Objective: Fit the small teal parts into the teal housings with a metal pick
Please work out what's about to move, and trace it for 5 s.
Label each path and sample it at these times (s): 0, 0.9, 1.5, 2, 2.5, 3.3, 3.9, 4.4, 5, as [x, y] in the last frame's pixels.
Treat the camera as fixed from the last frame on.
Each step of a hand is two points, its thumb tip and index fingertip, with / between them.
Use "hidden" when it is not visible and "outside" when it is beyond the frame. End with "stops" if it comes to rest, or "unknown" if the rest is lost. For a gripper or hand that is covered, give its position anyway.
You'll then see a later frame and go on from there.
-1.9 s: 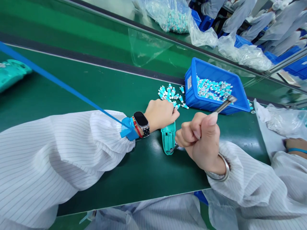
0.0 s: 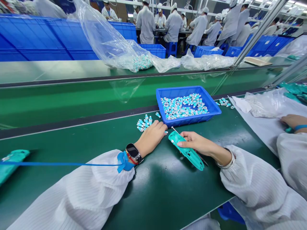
metal pick: [189, 145] [185, 145] [186, 148] [200, 142] [216, 135] [162, 143] [159, 144] [159, 142] [159, 144]
teal plastic housing: [186, 150] [186, 152] [189, 156] [208, 145] [229, 132] stops
teal plastic housing: [11, 165] [11, 165] [11, 165] [11, 165] [34, 198] [154, 168] stops
small teal and white part: [166, 132] [167, 137] [171, 143] hidden hidden [223, 141] stops
left hand: [167, 133]/[167, 131] [168, 133]/[164, 136] [172, 139]/[164, 143] [109, 160]/[110, 159] [72, 167]/[67, 157] [165, 142]/[160, 142] [163, 142]/[160, 143] [167, 143]/[161, 143] [165, 141]/[163, 140]
right hand: [176, 146]/[178, 142] [176, 149]/[179, 146] [178, 154]/[180, 150] unknown

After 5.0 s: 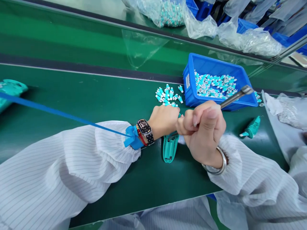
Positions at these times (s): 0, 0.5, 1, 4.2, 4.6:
metal pick: [206, 116] [213, 123] [207, 183] [212, 108] [207, 106]
right hand: [213, 105]/[198, 127] [222, 118]/[203, 138] [207, 197]/[197, 183] [229, 84]/[212, 123] [211, 92]/[206, 120]

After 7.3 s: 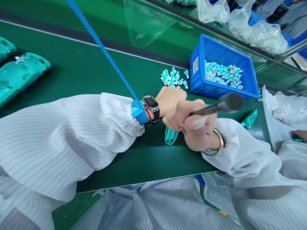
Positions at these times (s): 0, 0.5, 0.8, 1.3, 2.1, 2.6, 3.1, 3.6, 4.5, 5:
metal pick: [199, 113] [254, 77] [257, 90] [235, 89] [229, 89] [230, 87] [233, 95] [238, 103] [225, 119] [230, 103]

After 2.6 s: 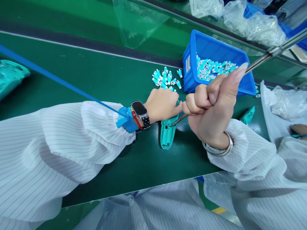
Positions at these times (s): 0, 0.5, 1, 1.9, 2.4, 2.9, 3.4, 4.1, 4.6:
metal pick: [221, 90] [223, 100] [229, 108] [214, 128] [219, 110] [266, 93] [240, 103] [210, 122] [199, 109]
teal plastic housing: [168, 128] [168, 129] [170, 127] [170, 128] [170, 127] [165, 116] [166, 122] [166, 123] [158, 127]
left hand: [182, 104]/[172, 106] [179, 103]/[170, 107] [181, 101]/[172, 103] [181, 102]/[172, 105] [180, 103]/[173, 104] [179, 96]/[165, 101] [175, 98]/[166, 101] [175, 98]/[167, 101] [168, 99]/[160, 104]

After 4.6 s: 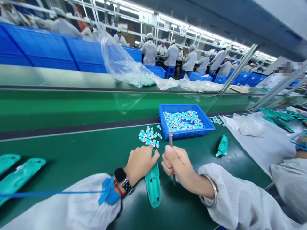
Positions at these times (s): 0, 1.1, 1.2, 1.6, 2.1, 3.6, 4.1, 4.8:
metal pick: [172, 158] [190, 163] [188, 161] [184, 162] [184, 163] [211, 155] [209, 152] [205, 143]
teal plastic housing: [153, 181] [183, 167] [183, 169] [183, 176] [186, 178] [213, 167] [216, 162] [223, 151]
teal plastic housing: [19, 178] [19, 178] [19, 178] [19, 178] [19, 178] [19, 178] outside [124, 180]
small teal and white part: [157, 145] [162, 143] [161, 145] [162, 158] [164, 158] [194, 147] hidden hidden
left hand: [156, 150]/[151, 155] [162, 146]/[160, 146] [162, 148]/[159, 148] [166, 162]/[168, 161] [167, 152]/[163, 162] [121, 158]/[122, 159] [61, 163]/[53, 158] [139, 149]/[132, 157]
right hand: [166, 148]/[170, 164] [176, 157]/[176, 159] [175, 159]/[173, 159] [171, 166]/[170, 167] [173, 170]/[172, 171] [197, 161]/[198, 160] unknown

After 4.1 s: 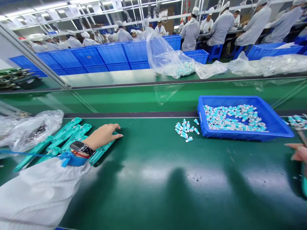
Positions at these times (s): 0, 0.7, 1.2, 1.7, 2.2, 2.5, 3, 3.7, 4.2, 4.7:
metal pick: [271, 164] [270, 153] [244, 154] [237, 154] [235, 154] [233, 156] [230, 155] [239, 154] [236, 164] [230, 177]
teal plastic housing: [283, 181] outside stops
teal plastic housing: [103, 149] [165, 161] [201, 166] [202, 168] [200, 167] [199, 166] [197, 168] [197, 167] [194, 168] [195, 170]
left hand: [124, 135]/[120, 131] [175, 137]/[168, 143] [209, 142]/[200, 150] [209, 143]/[200, 150] [209, 143]/[201, 150] [207, 143]/[201, 151] [208, 144]/[202, 152] [209, 143]/[201, 151] [207, 143]/[200, 151] [209, 143]/[202, 148]

